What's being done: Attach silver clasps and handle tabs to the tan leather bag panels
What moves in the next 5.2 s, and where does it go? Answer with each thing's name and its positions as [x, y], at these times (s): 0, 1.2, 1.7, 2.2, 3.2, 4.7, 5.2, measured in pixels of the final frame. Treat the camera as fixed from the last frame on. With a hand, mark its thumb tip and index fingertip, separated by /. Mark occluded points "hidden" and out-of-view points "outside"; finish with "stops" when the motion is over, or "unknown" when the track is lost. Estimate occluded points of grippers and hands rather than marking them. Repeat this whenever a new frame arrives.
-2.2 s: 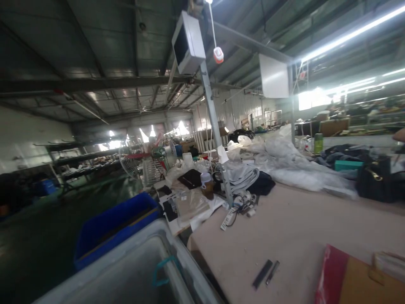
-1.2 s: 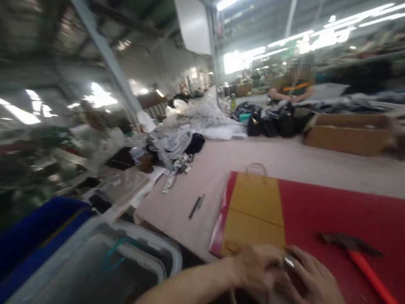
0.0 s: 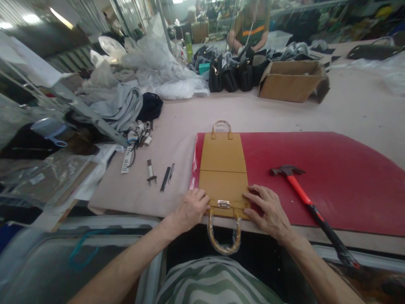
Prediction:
flat black steel punch: [165, 178] [165, 178] [165, 178] [165, 178] [170, 181] [199, 186] [212, 195]
left hand: [207, 205]/[207, 206] [203, 214]/[211, 208] [204, 214]/[213, 206] [166, 179]/[166, 177] [165, 192]/[166, 191] [206, 190]/[204, 184] [217, 200]/[218, 196]
right hand: [246, 207]/[244, 195] [245, 220]/[233, 208] [248, 213]/[240, 198] [247, 210]/[237, 195] [250, 217]/[237, 197] stops

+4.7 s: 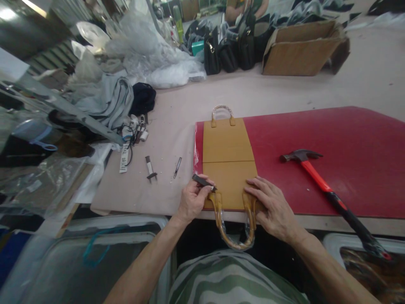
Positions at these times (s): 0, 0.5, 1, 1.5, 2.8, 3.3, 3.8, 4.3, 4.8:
claw hammer with red and black handle: [327, 191] [327, 191] [327, 191] [327, 191] [328, 193] [305, 207] [280, 221] [266, 179] [260, 178]
flat black steel punch: [202, 182] [220, 187] [226, 187] [232, 193] [225, 208] [223, 206] [220, 210] [231, 206] [235, 193]
left hand: [210, 185]/[208, 178] [224, 195]/[225, 191] [225, 194]/[226, 191] [227, 195]/[229, 193] [230, 198]/[231, 198] [231, 198]/[232, 198] [230, 197]/[232, 197] stops
right hand: [261, 211]/[245, 190] [261, 210]/[246, 191] [260, 211]/[245, 190] [261, 211]/[245, 191] [322, 189]/[319, 203] unknown

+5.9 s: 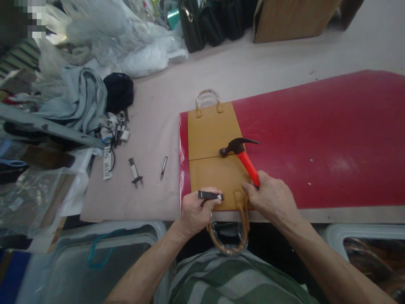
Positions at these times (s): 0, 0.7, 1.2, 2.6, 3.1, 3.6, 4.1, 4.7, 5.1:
claw hammer with red and black handle: [252, 173] [252, 173] [255, 175] [281, 239] [288, 197] [268, 175] [251, 169] stops
flat black steel punch: [209, 196] [216, 194] [217, 198] [219, 201] [226, 198] [224, 197] [162, 170] [154, 172] [149, 173]
slim silver pronged punch: [163, 168] [163, 168] [163, 168] [163, 168] [163, 168] [163, 168] [164, 164] [165, 159] [166, 163]
left hand: [218, 198]/[220, 195] [221, 196]/[225, 194] [222, 197]/[226, 194] [224, 197]/[227, 196] [226, 198]/[229, 196] [225, 196]/[227, 195] [169, 171]/[170, 173] [168, 164]/[165, 166] [173, 161]/[171, 160]
right hand: [247, 183]/[255, 184] [247, 183]/[254, 183] [248, 180]/[254, 187] [323, 275]/[331, 278] [288, 209]/[300, 226] [259, 186]/[268, 193] [246, 184]/[252, 182] stops

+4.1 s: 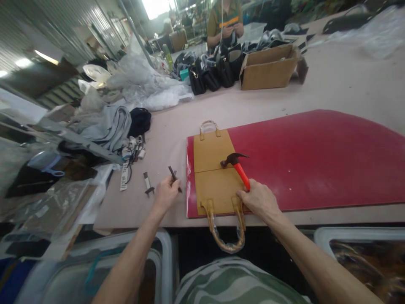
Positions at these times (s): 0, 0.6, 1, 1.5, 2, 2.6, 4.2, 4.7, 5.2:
claw hammer with red and black handle: [244, 179] [247, 180] [244, 179] [245, 178] [245, 178] [246, 179] hidden hidden [285, 180]
flat black steel punch: [175, 178] [168, 180] [164, 182] [159, 183] stops
slim silver pronged punch: [173, 177] [174, 172] [176, 175] [213, 191] [214, 192] [217, 197] hidden hidden [180, 168]
left hand: [179, 180]/[179, 183] [177, 177]/[174, 179] [182, 172]/[180, 172] [218, 188]/[215, 190] [218, 189]/[216, 191] [219, 198]/[223, 199] unknown

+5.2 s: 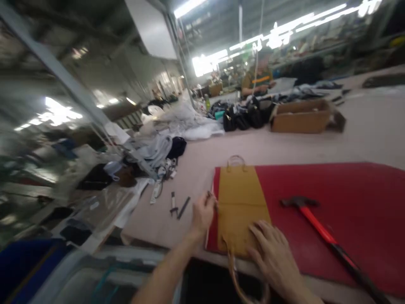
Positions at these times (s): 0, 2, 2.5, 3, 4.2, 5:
tan leather bag panel with handles: [242, 208] outside hidden hidden hidden hidden
slim silver pronged punch: [208, 198] [183, 201] hidden hidden hidden hidden
right hand: [253, 247]/[248, 229] outside/[141, 291] outside/[298, 301] unknown

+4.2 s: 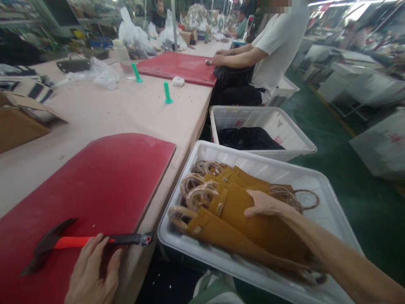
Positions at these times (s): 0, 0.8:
stack of tan leather bag panels: [250, 228] [244, 248]
right hand: [245, 212]/[242, 198] [244, 256]/[242, 241]

